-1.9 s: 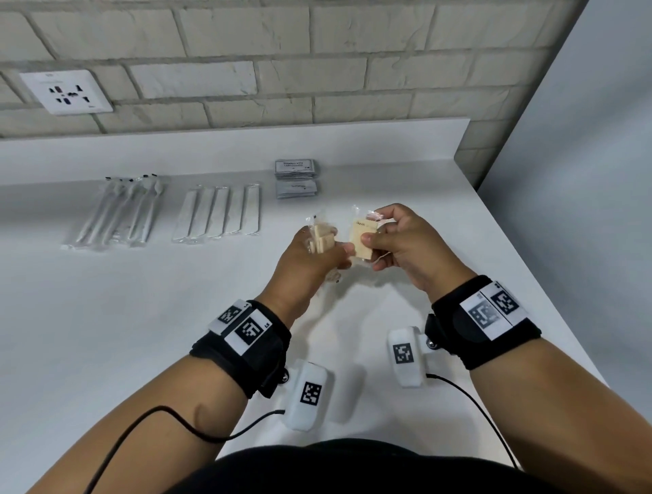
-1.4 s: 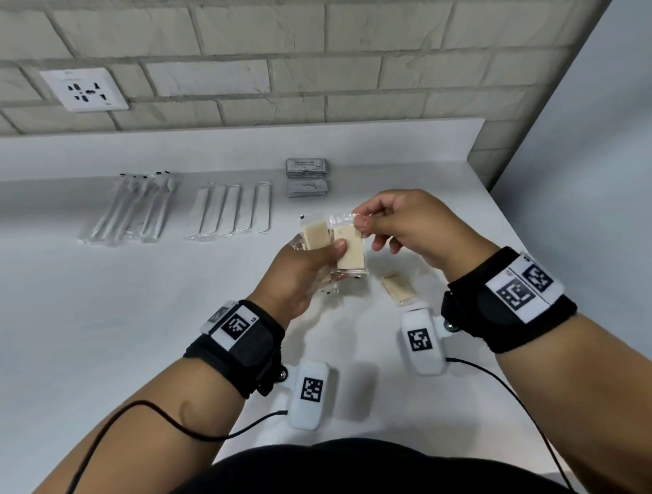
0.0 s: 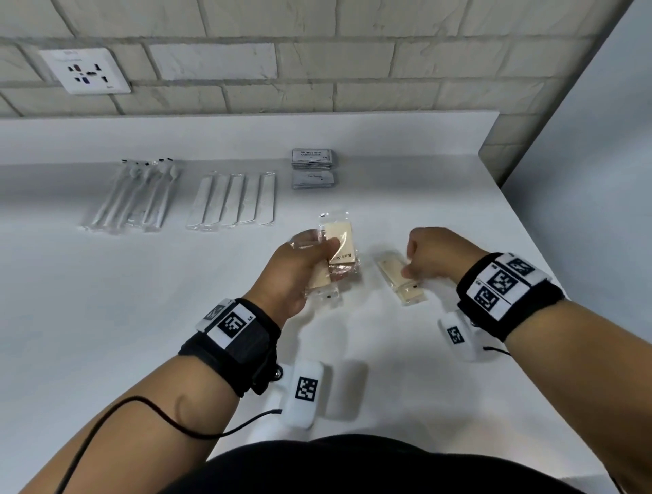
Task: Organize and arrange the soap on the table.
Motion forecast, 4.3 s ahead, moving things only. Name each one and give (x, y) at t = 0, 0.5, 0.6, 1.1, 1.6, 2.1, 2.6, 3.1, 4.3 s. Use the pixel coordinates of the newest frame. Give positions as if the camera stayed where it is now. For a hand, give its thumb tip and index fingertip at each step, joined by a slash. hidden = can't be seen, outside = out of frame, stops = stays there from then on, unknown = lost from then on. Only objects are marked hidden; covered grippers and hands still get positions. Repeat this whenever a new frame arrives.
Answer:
wrapped cream soap bar: (339, 241) (360, 258) (364, 255) (355, 245) (409, 256) (405, 278) stops
wrapped cream soap bar: (320, 275) hidden hidden hidden (324, 273) (321, 258) (336, 256) (339, 248) (359, 250)
wrapped cream soap bar: hidden hidden hidden hidden hidden hidden (309, 258) (296, 267) hidden
left hand: (337, 245)/(337, 241) (355, 252)/(348, 248) (360, 262)/(350, 254) (352, 241)/(339, 246) (332, 258)/(336, 237) (303, 211)/(333, 224) (336, 263)/(338, 234) (310, 228)/(318, 233) (351, 236)/(344, 240)
right hand: (409, 272)/(417, 261) (358, 232)/(359, 228) (355, 229)/(364, 232) (357, 232)/(363, 229) (410, 246)/(400, 236) (346, 231)/(353, 233) (338, 253)/(340, 238) (351, 223)/(351, 228) (367, 246)/(374, 241)

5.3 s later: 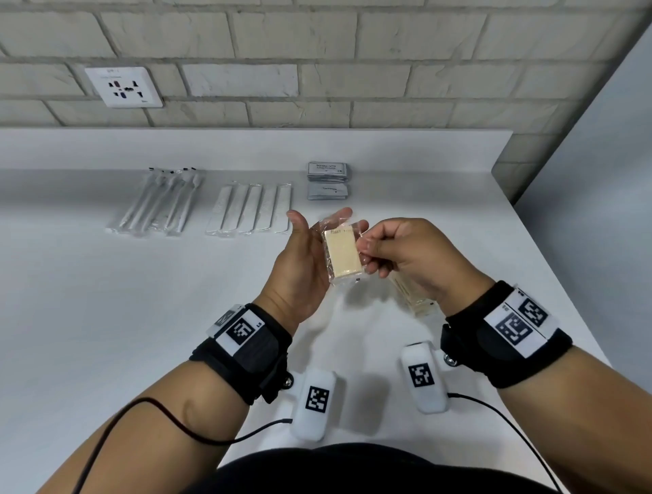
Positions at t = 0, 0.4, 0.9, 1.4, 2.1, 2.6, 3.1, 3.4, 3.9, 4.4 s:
wrapped cream soap bar: (343, 252) (386, 251) (405, 282) (380, 286) (387, 287) (388, 285) (384, 285) (384, 289) (392, 305) (385, 280)
left hand: (294, 208)/(349, 214) (373, 244)/(375, 249) (374, 246)/(377, 251) (369, 306)/(365, 265) (379, 304)/(374, 269) (369, 291)/(363, 248) (374, 298)/(372, 269) (377, 299)/(374, 279) (377, 305)/(374, 316) (374, 274)/(371, 289)
right hand: (357, 246)/(361, 251) (389, 254)/(392, 244) (408, 288)/(423, 288) (385, 304)/(386, 280) (400, 306)/(392, 275) (400, 296)/(393, 269) (384, 299)/(383, 282) (380, 299)/(387, 299) (391, 303)/(406, 307) (389, 273)/(399, 285)

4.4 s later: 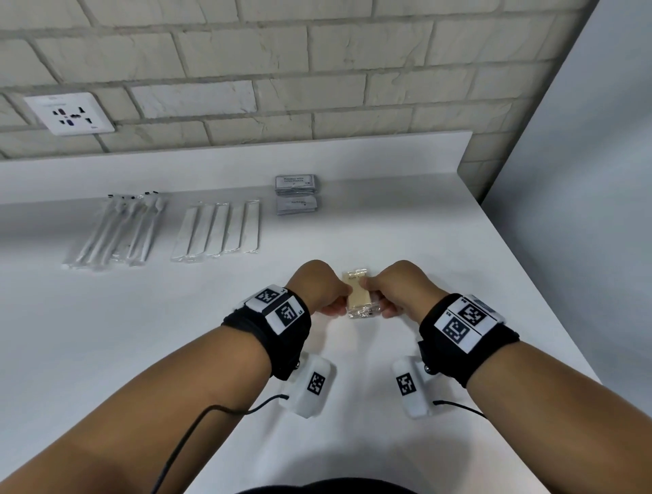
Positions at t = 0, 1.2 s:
wrapped cream soap bar: (359, 292) (356, 184)
left hand: (347, 287)/(345, 303) (350, 180)/(351, 184)
right hand: (362, 285)/(373, 296) (362, 179)/(361, 179)

